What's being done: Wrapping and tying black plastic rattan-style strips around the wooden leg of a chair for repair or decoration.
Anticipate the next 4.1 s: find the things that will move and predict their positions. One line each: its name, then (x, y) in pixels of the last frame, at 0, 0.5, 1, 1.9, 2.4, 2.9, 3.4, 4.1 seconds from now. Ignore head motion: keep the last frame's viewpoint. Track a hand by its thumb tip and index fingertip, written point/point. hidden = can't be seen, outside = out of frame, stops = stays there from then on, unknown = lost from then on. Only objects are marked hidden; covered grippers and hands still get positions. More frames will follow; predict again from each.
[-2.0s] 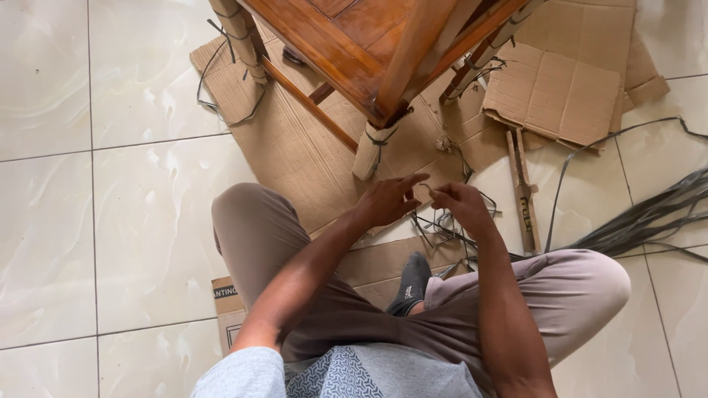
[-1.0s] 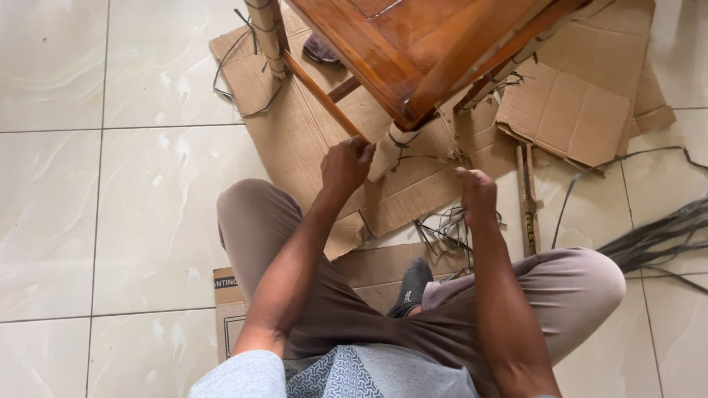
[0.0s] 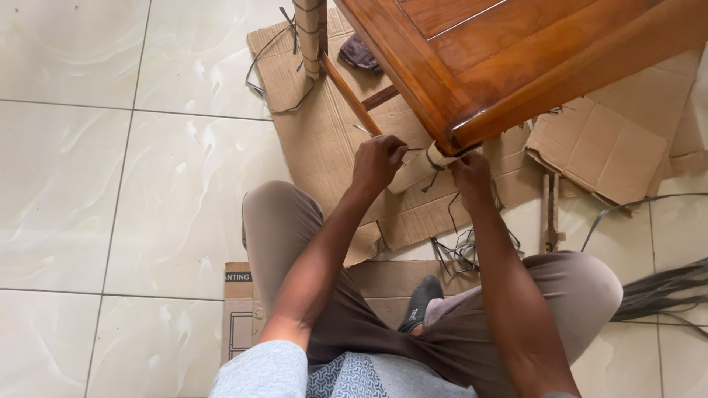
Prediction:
short black plastic strip: (423, 151) (428, 162) (425, 172) (421, 179) (421, 182) (421, 182) (420, 182) (425, 178)
left hand: (406, 151)/(405, 147) (410, 167)/(411, 166) (419, 175)/(417, 171) (424, 186)/(421, 184) (426, 188)/(423, 186) (418, 186)/(418, 184) (407, 190)/(408, 186) (416, 177)/(414, 177)
right hand: (450, 158)/(450, 165) (451, 167)/(447, 173) (431, 183)/(429, 184) (427, 185)/(424, 182) (430, 186)/(425, 180) (416, 194)/(422, 179) (425, 189)/(425, 187) (430, 186)/(428, 184)

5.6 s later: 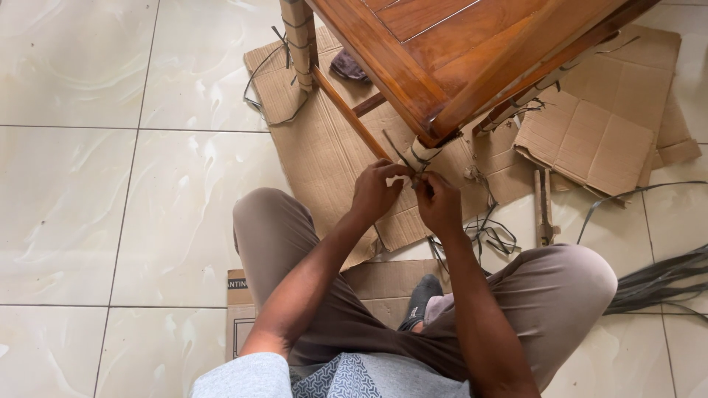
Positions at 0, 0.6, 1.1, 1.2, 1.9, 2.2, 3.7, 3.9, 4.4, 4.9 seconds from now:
left hand: (400, 183)/(411, 175) (400, 185)/(396, 186) (387, 175)/(373, 183) (391, 170)/(380, 177) (390, 166)/(385, 169) (391, 162)/(392, 165) (397, 156)/(401, 165) (409, 177)/(406, 172) stops
right hand: (417, 180)/(416, 182) (422, 181)/(422, 182) (422, 182)/(420, 183) (423, 187)/(420, 183) (440, 181)/(432, 177) (438, 183)/(430, 174) (411, 181)/(408, 180) (410, 182)/(408, 181) (411, 181)/(418, 178) (412, 182)/(411, 174)

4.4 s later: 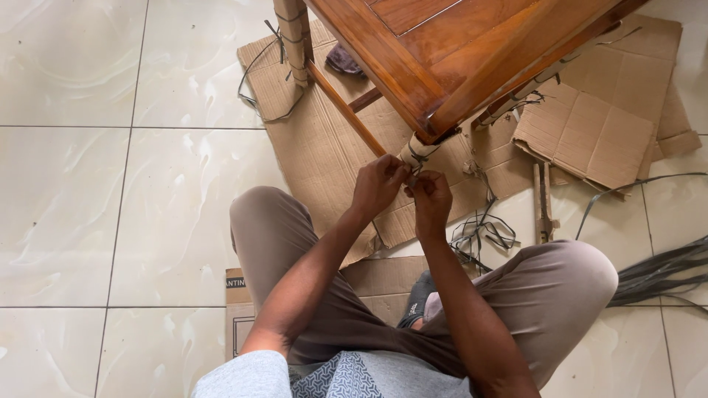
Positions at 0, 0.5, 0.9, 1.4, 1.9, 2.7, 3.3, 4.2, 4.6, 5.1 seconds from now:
short black plastic strip: (412, 174) (411, 171) (408, 170) (409, 170) (409, 168) (413, 173) (411, 167) (399, 166) stops
short black plastic strip: hidden hidden hidden hidden hidden hidden (450, 243) (437, 209) (412, 212) (425, 164)
left hand: (405, 172)/(404, 169) (406, 175)/(407, 171) (400, 179)/(403, 166) (404, 175)/(403, 168) (400, 161)/(396, 159) (409, 168)/(408, 163) (414, 169)/(416, 166) (424, 207)/(435, 194) (395, 202)/(390, 202) (369, 144)/(367, 134)
right hand: (411, 179)/(418, 176) (412, 180)/(412, 172) (405, 184)/(406, 175) (409, 180)/(409, 174) (419, 182)/(421, 179) (416, 193)/(419, 194) (451, 232)/(454, 228) (434, 205)/(440, 202) (418, 214)/(417, 218) (458, 174)/(456, 181)

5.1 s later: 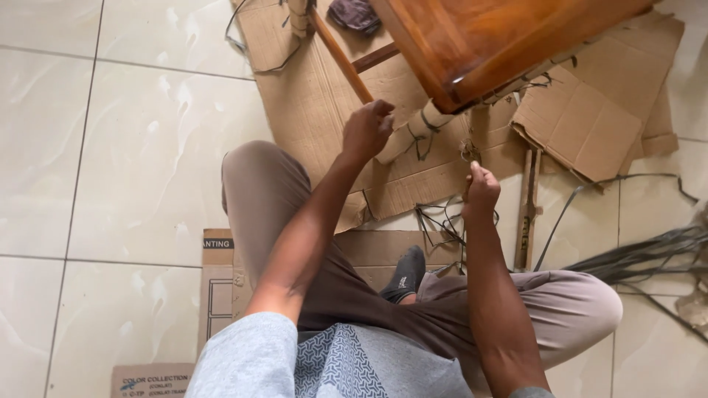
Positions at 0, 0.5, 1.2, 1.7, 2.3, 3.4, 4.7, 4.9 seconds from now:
short black plastic strip: (448, 149) (426, 141) (424, 141) (418, 133) (418, 154) (418, 164) (408, 175) (410, 178)
left hand: (393, 119)/(392, 108) (397, 130)/(415, 110) (393, 137)/(401, 121) (405, 135)/(415, 123) (402, 152)/(403, 150) (404, 168)/(403, 165) (412, 177)/(412, 172) (413, 178)/(414, 174)
right hand: (478, 163)/(474, 170) (440, 122)/(432, 122) (439, 140)/(439, 142) (436, 139)/(433, 137) (442, 150)/(440, 154) (437, 172)/(434, 173) (410, 186)/(407, 187) (405, 188)/(403, 189)

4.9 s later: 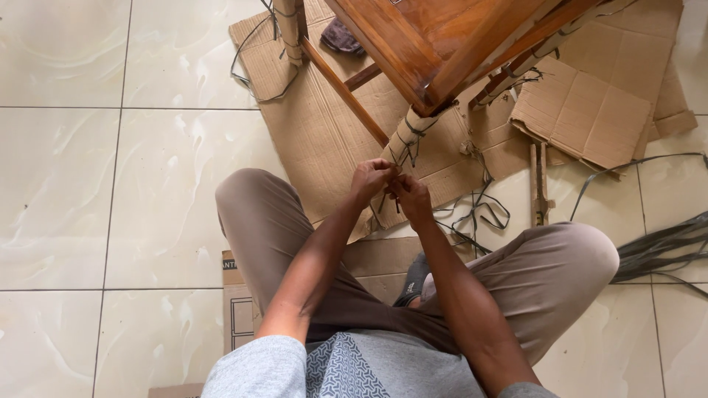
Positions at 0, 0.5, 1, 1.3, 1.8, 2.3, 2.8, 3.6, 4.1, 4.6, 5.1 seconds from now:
left hand: (398, 172)/(399, 168) (398, 173)/(397, 170) (391, 180)/(395, 171) (393, 174)/(397, 168) (398, 168)/(398, 164) (389, 182)/(392, 177) (390, 173)/(389, 174) (401, 172)/(400, 168) (384, 176)/(389, 176) (382, 165)/(376, 169) (382, 172)/(391, 170)
right hand: (392, 182)/(390, 184) (398, 184)/(399, 178) (403, 183)/(400, 174) (403, 183)/(398, 175) (398, 183)/(397, 177) (399, 181)/(396, 174) (397, 180)/(394, 176) (406, 175)/(406, 170) (398, 180)/(395, 175) (421, 170)/(425, 169) (411, 180)/(408, 174)

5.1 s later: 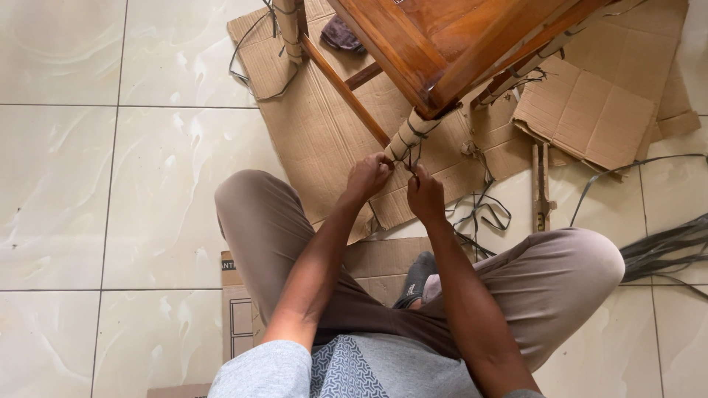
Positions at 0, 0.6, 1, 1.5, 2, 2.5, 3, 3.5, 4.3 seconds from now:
left hand: (384, 169)/(394, 168) (392, 162)/(396, 163) (386, 157)/(389, 158) (383, 164)/(385, 157) (402, 169)/(404, 160) (405, 172)/(405, 167) (399, 179)/(402, 172) (397, 166)/(395, 158) (395, 160)/(396, 162)
right hand: (414, 178)/(411, 172) (414, 175)/(409, 168) (418, 173)/(414, 166) (413, 178)/(410, 169) (396, 179)/(397, 178) (401, 166)/(406, 162) (401, 162)/(406, 161) (401, 169)/(400, 163) (405, 165)/(408, 162)

